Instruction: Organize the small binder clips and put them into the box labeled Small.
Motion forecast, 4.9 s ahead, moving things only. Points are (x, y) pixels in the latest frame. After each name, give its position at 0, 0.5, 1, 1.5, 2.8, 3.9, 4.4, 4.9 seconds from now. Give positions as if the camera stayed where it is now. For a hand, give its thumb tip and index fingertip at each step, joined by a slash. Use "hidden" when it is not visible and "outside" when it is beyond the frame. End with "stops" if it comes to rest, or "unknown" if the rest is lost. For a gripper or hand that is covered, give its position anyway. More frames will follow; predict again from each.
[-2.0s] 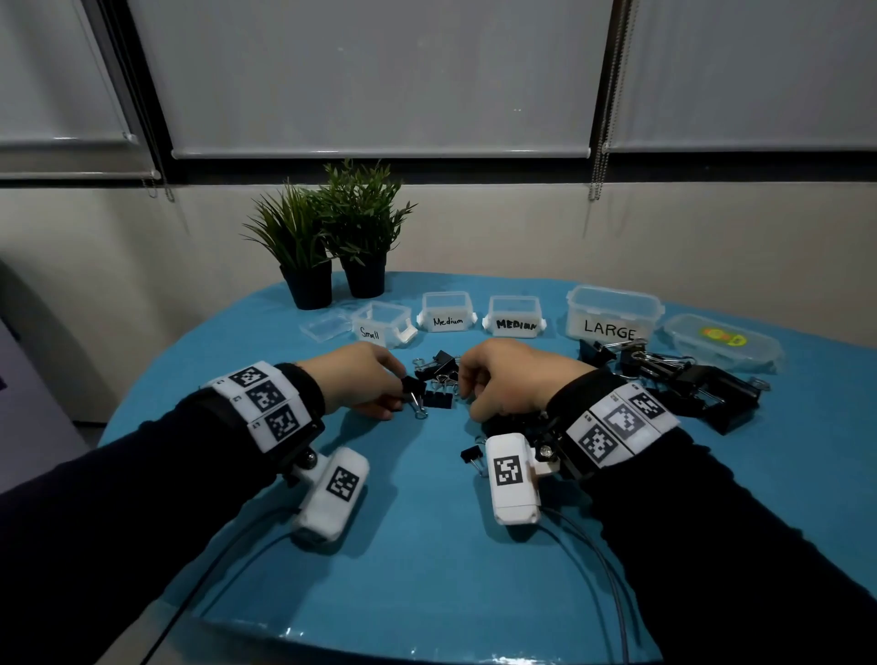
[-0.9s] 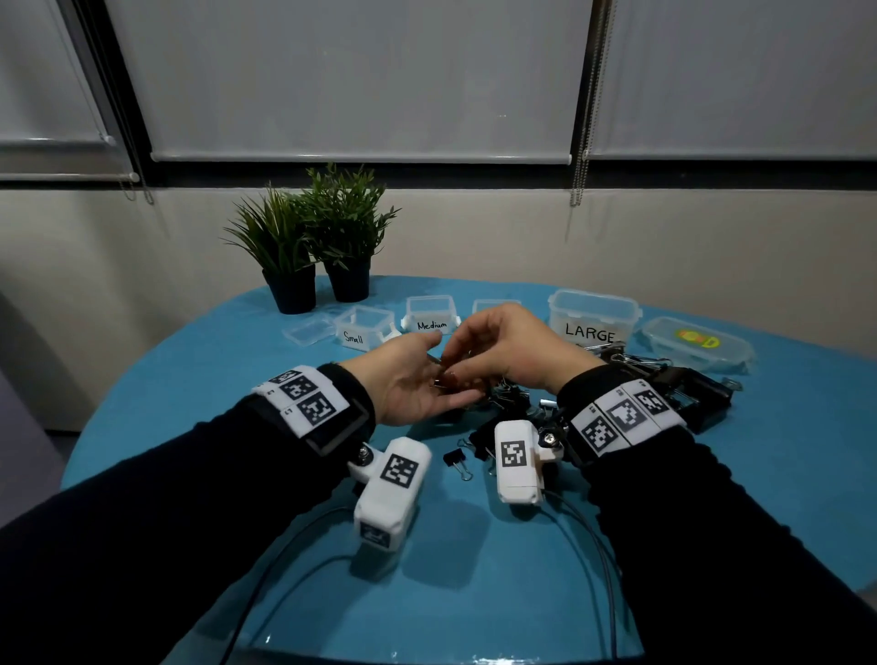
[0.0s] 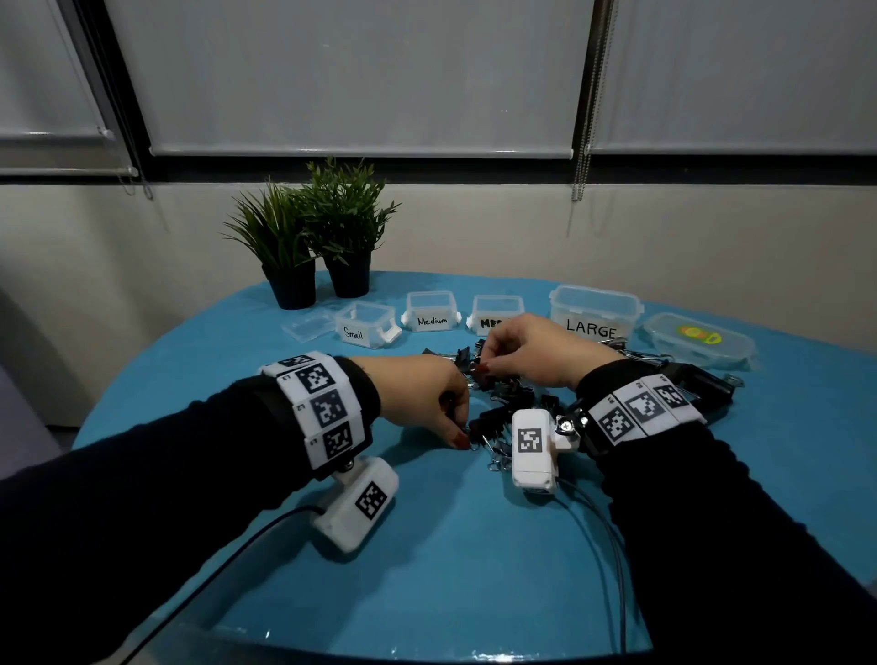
small black binder clip: (465, 436) (454, 412) hidden hidden hidden hidden hidden hidden
left hand: (468, 442)/(461, 421) (454, 403)/(434, 410) (436, 337)/(448, 363) (451, 361)/(442, 381) (349, 324)/(341, 341) (453, 410)/(447, 377) (474, 419)/(474, 377) (473, 359)/(467, 360)
right hand: (482, 365)/(486, 366) (469, 357)/(475, 346) (439, 372)/(426, 360) (455, 414)/(459, 394) (525, 413)/(521, 393) (476, 387)/(466, 368) (489, 399)/(495, 374) (507, 346)/(502, 331)

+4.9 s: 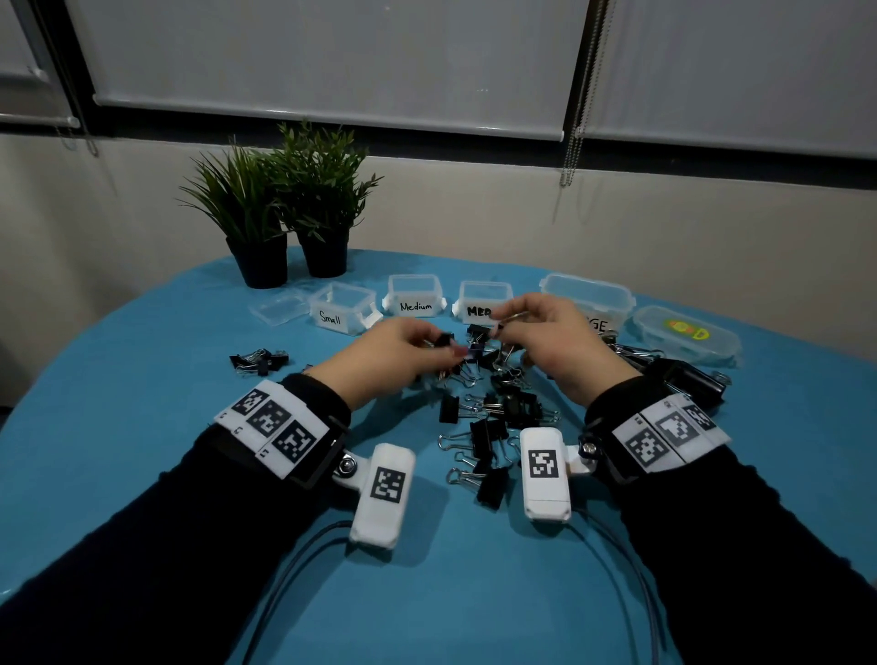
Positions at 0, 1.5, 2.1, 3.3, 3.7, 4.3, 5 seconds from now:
left hand: (464, 350)/(456, 351) (440, 384)/(423, 347) (452, 341)/(442, 344) (482, 347)/(483, 339) (478, 347)/(479, 329) (495, 391)/(484, 382) (486, 356)/(496, 367)
right hand: (499, 336)/(494, 321) (455, 391)/(461, 361) (534, 339)/(502, 323) (521, 376)/(516, 365) (491, 375)/(499, 368) (534, 363)/(520, 355) (513, 380)/(506, 363)

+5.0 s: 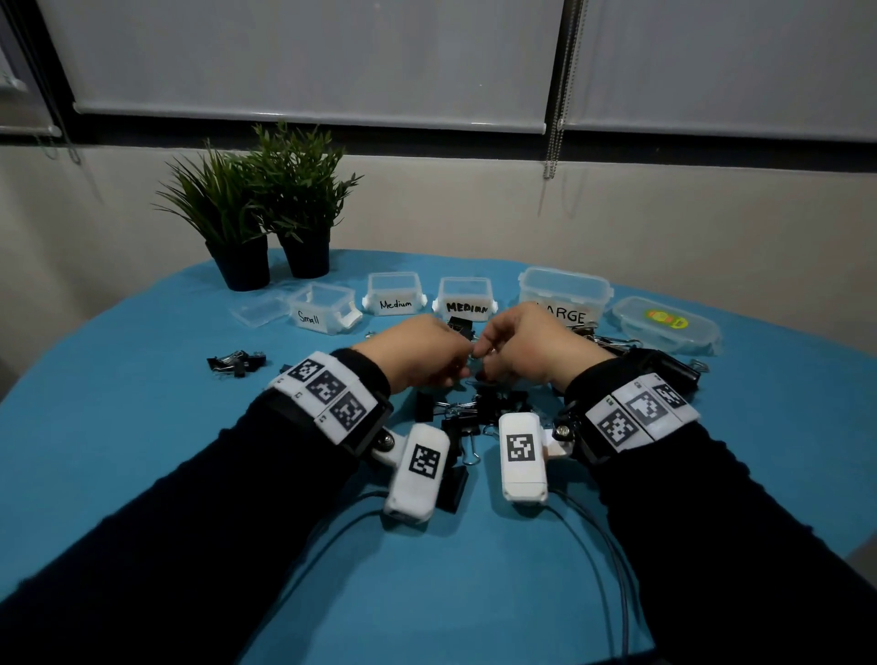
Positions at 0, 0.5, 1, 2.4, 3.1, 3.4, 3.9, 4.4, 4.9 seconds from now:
left hand: (460, 353)/(471, 363) (464, 315)/(484, 344) (465, 349)/(466, 372) (472, 400)/(475, 383) (473, 364)/(450, 375) (440, 340)/(453, 353) (434, 306)/(436, 331) (293, 335)/(300, 341) (331, 349)/(321, 345)
right hand: (488, 376)/(480, 359) (466, 361)/(468, 348) (492, 394)/(471, 382) (504, 383)/(491, 378) (474, 376)/(472, 358) (463, 355)/(470, 334) (443, 348)/(428, 331) (420, 423)/(401, 412) (426, 389)/(414, 379)

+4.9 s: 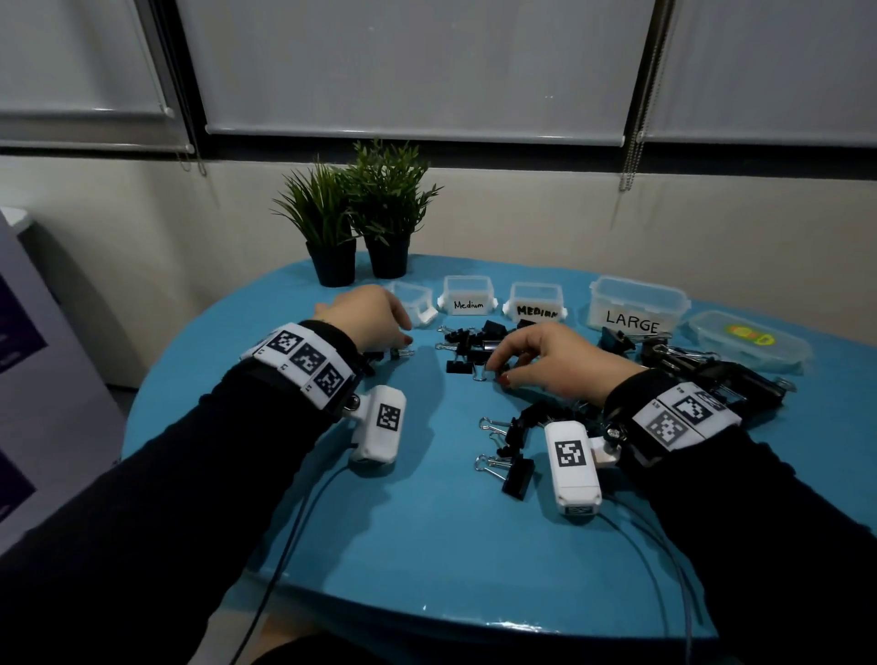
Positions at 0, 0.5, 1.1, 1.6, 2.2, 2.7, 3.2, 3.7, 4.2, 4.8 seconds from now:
medium black binder clip: (517, 477) (517, 477) (517, 477) (517, 477) (538, 401) (504, 333) hidden hidden hidden hidden
medium black binder clip: hidden hidden (560, 429) (560, 429) (556, 426) (548, 415) (550, 424) (545, 416) (525, 333) hidden
left hand: (413, 340)/(405, 336) (528, 452)/(565, 405) (537, 401)/(531, 385) (548, 394)/(542, 371) (529, 429)/(543, 409) (503, 347)/(497, 331) (521, 443)/(541, 412) (515, 406)/(515, 392) (503, 417)/(496, 388) (495, 410)/(498, 397)
right hand: (498, 381)/(488, 371) (538, 354)/(521, 331) (573, 400)/(565, 380) (557, 364)/(546, 352) (550, 427)/(545, 403) (541, 418)/(539, 400) (541, 425)/(540, 405) (535, 418)/(537, 408) (542, 338)/(546, 326) (560, 383)/(564, 367)

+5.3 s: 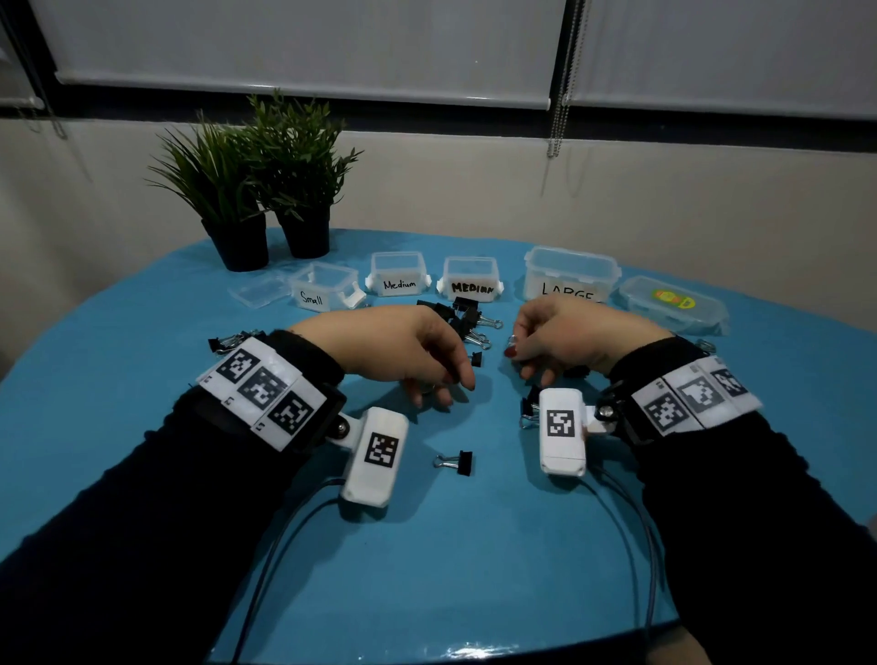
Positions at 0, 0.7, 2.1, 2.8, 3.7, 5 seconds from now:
small black binder clip: (462, 463) (487, 432) hidden hidden hidden hidden
left hand: (441, 376)/(465, 389) (488, 449)/(490, 423) (463, 385)/(454, 366) (282, 316)/(285, 310) (419, 338)/(410, 314) (321, 326)/(304, 306)
right hand: (516, 354)/(519, 349) (526, 419)/(519, 391) (490, 381)/(496, 361) (450, 342)/(444, 337) (418, 331)/(394, 310) (478, 397)/(451, 371)

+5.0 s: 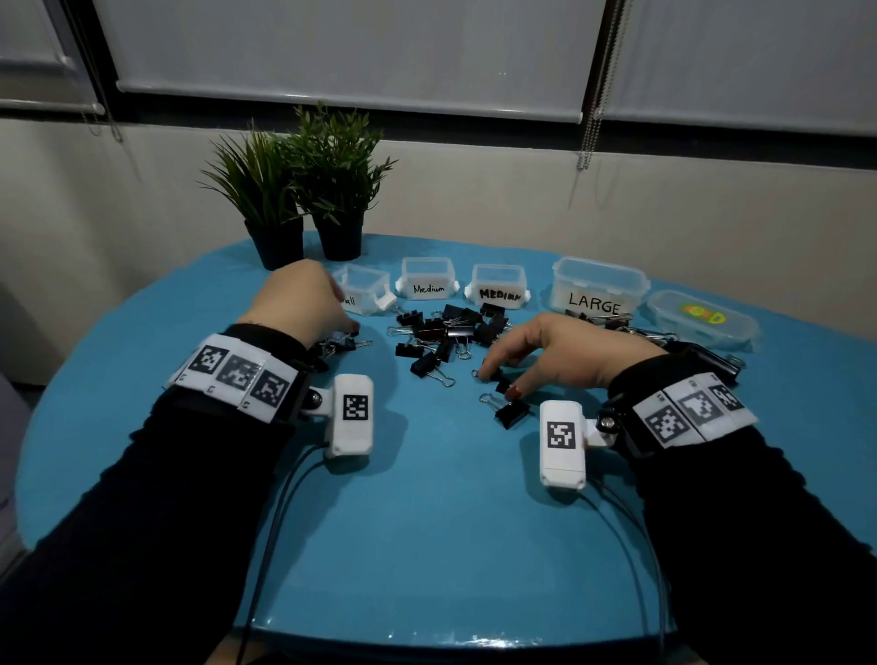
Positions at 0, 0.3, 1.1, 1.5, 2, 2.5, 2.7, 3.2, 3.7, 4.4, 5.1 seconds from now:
black binder clip: (511, 413) (511, 413) (511, 413) (511, 413) (511, 413) (514, 416) (514, 402) (461, 333) hidden hidden hidden
small black binder clip: hidden hidden (486, 379) (487, 377) (475, 330) hidden hidden hidden hidden hidden hidden
left hand: (355, 325)/(339, 305) (478, 379)/(479, 348) (478, 357)/(478, 344) (467, 352)/(459, 350) (476, 334)/(482, 338) (320, 316)/(353, 322) (345, 313)/(353, 317) (473, 361)/(471, 352) (451, 321)/(403, 296) (476, 322)/(469, 333) (309, 304)/(315, 302)
right hand: (505, 401)/(479, 374) (495, 391)/(486, 378) (483, 347)/(475, 334) (484, 386)/(483, 372) (467, 353)/(474, 320) (477, 421)/(472, 394) (487, 393)/(475, 383) (476, 327)/(466, 318) (507, 296)/(487, 293) (478, 299)/(480, 297) (364, 303)/(345, 281)

